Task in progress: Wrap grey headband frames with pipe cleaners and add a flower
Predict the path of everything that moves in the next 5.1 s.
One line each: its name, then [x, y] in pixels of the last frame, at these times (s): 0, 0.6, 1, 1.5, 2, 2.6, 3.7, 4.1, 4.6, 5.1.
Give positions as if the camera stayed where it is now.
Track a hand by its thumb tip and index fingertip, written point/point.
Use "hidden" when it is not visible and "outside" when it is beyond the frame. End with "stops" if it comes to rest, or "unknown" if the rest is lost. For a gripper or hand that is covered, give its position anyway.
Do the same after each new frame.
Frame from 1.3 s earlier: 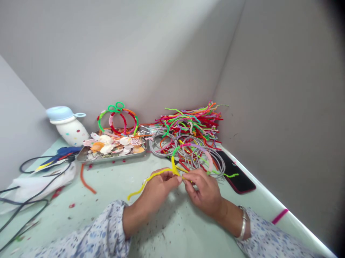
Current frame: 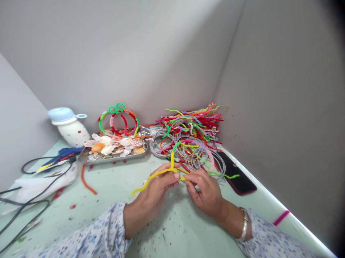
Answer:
headband wrapped in multicoloured pipe cleaners: [191, 141] [191, 144] [192, 141] [191, 140] [190, 138] [192, 142] [192, 147] stops
yellow pipe cleaner: [157, 173] [160, 169] [160, 173] [164, 174] [165, 169] [175, 174] [184, 177] [185, 176] [183, 180] [182, 185]
left hand: [179, 175]/[180, 166] [181, 173]/[181, 180] [181, 179]/[179, 184] [179, 185]/[178, 189] [180, 181]/[177, 188] [183, 179]/[182, 176] [183, 178]/[187, 182] [184, 176]/[186, 181] [182, 175]/[187, 181] [181, 175]/[184, 184]

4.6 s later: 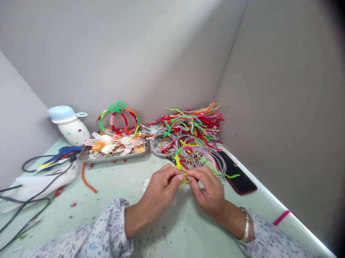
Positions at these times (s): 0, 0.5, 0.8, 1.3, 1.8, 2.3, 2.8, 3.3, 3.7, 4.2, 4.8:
headband wrapped in multicoloured pipe cleaners: [192, 149] [193, 148] [193, 147] [192, 144] [192, 147] [191, 150] [191, 151] [187, 151] [187, 148] [185, 146] [186, 145]
yellow pipe cleaner: [184, 180] [182, 185] [181, 186] [179, 189] [175, 200] [166, 203] [159, 171] [158, 168] [157, 164] [159, 163] [160, 162]
left hand: [183, 175]/[188, 181] [182, 175]/[185, 184] [182, 176]/[181, 186] [185, 179]/[182, 186] [184, 180]/[186, 178] [181, 179]/[182, 177] [183, 178]/[182, 184] [178, 176]/[177, 181] [176, 172]/[175, 178] [175, 168]/[173, 175] [173, 171]/[169, 178]
right hand: [191, 178]/[186, 174] [191, 179]/[185, 174] [190, 180]/[184, 175] [189, 181]/[184, 176] [192, 176]/[187, 173] [190, 179]/[185, 176] [189, 181]/[184, 177] [186, 179]/[180, 171] [184, 176]/[178, 172] stops

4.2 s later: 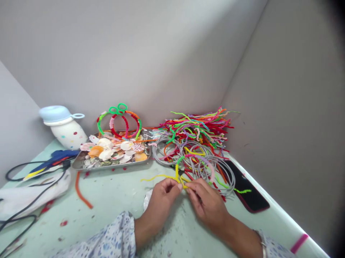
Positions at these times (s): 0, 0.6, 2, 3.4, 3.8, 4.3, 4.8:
headband wrapped in multicoloured pipe cleaners: [194, 158] [195, 157] [196, 152] [200, 153] [196, 147] [194, 151] [195, 154]
yellow pipe cleaner: [164, 176] [166, 175] [168, 166] [176, 164] [179, 172] [170, 183] [159, 176]
left hand: [183, 184]/[181, 191] [181, 187]/[177, 196] [180, 188]/[181, 191] [182, 190]/[187, 187] [181, 189]/[187, 178] [180, 183]/[181, 178] [182, 192]/[189, 185]
right hand: [191, 191]/[184, 186] [191, 194]/[184, 188] [192, 182]/[188, 180] [197, 182]/[194, 180] [194, 188]/[190, 185] stops

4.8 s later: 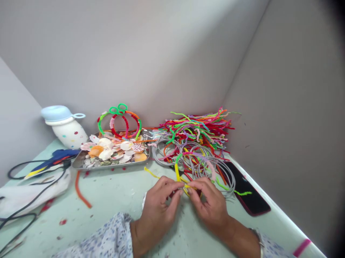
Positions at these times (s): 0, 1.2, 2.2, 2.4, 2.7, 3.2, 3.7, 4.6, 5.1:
yellow pipe cleaner: [157, 177] [184, 187] [183, 194] [181, 201] [174, 210] [182, 200] [170, 218] [161, 183] [166, 175]
left hand: [180, 193]/[187, 186] [182, 190]/[185, 196] [184, 184]/[183, 195] [185, 185]/[181, 197] [186, 185]/[176, 199] [181, 190]/[185, 186] [180, 191]/[184, 191] [181, 187]/[180, 196] [180, 187]/[177, 198]
right hand: [192, 189]/[188, 186] [190, 192]/[187, 187] [191, 191]/[188, 186] [191, 192]/[187, 187] [190, 193]/[186, 188] [193, 188]/[188, 185] [192, 189]/[187, 186] [190, 192]/[186, 188] [188, 196]/[184, 191]

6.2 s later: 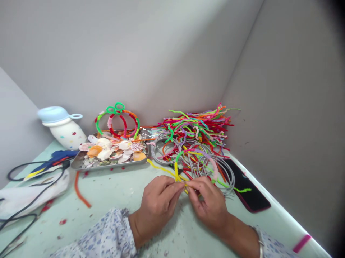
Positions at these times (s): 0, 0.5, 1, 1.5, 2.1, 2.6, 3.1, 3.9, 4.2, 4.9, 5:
headband wrapped in multicoloured pipe cleaners: [194, 151] [195, 151] [194, 153] [196, 150] [196, 151] [196, 151] [196, 151] [194, 153] [196, 151] [199, 147] [200, 146]
yellow pipe cleaner: [165, 171] [167, 170] [168, 168] [167, 172] [173, 168] [175, 168] [161, 174] [162, 175] [163, 176] [174, 188] [176, 183]
left hand: [179, 190]/[185, 185] [178, 188]/[185, 185] [179, 187]/[184, 182] [180, 191]/[184, 188] [181, 189]/[185, 184] [174, 182]/[180, 178] [175, 183]/[178, 180] [182, 185]/[185, 183] [184, 186]/[185, 187] [191, 189]/[186, 191] [190, 189]/[187, 181]
right hand: [191, 189]/[186, 184] [190, 187]/[186, 184] [191, 186]/[187, 183] [191, 189]/[187, 185] [193, 187]/[189, 184] [193, 187]/[189, 183] [193, 186]/[189, 182] [192, 186]/[188, 183] [192, 187]/[189, 184] [195, 187]/[191, 183] [196, 183]/[193, 180]

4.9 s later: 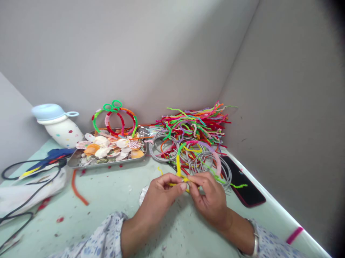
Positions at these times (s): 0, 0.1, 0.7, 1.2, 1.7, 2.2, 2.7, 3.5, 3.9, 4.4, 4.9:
headband wrapped in multicoloured pipe cleaners: [196, 143] [198, 143] [194, 152] [192, 154] [190, 153] [190, 152] [190, 153] [192, 151] [193, 150] [193, 151] [192, 153]
yellow pipe cleaner: [171, 184] [173, 180] [181, 180] [177, 191] [171, 205] [163, 204] [161, 176] [162, 169] stops
left hand: [188, 185]/[184, 187] [187, 185]/[185, 177] [174, 176]/[178, 175] [179, 182]/[181, 182] [179, 184]/[181, 184] [180, 186]/[181, 186] [177, 182]/[177, 188] [179, 181]/[174, 189] [178, 185]/[170, 193] [178, 181]/[179, 184] [178, 182]/[183, 179]
right hand: [192, 183]/[189, 179] [194, 179]/[190, 176] [190, 178]/[187, 177] [189, 182]/[186, 180] [188, 183]/[185, 181] [187, 184]/[185, 182] [188, 186]/[184, 181] [188, 187]/[184, 183] [187, 190]/[183, 184] [190, 181]/[186, 178] [189, 181]/[186, 179]

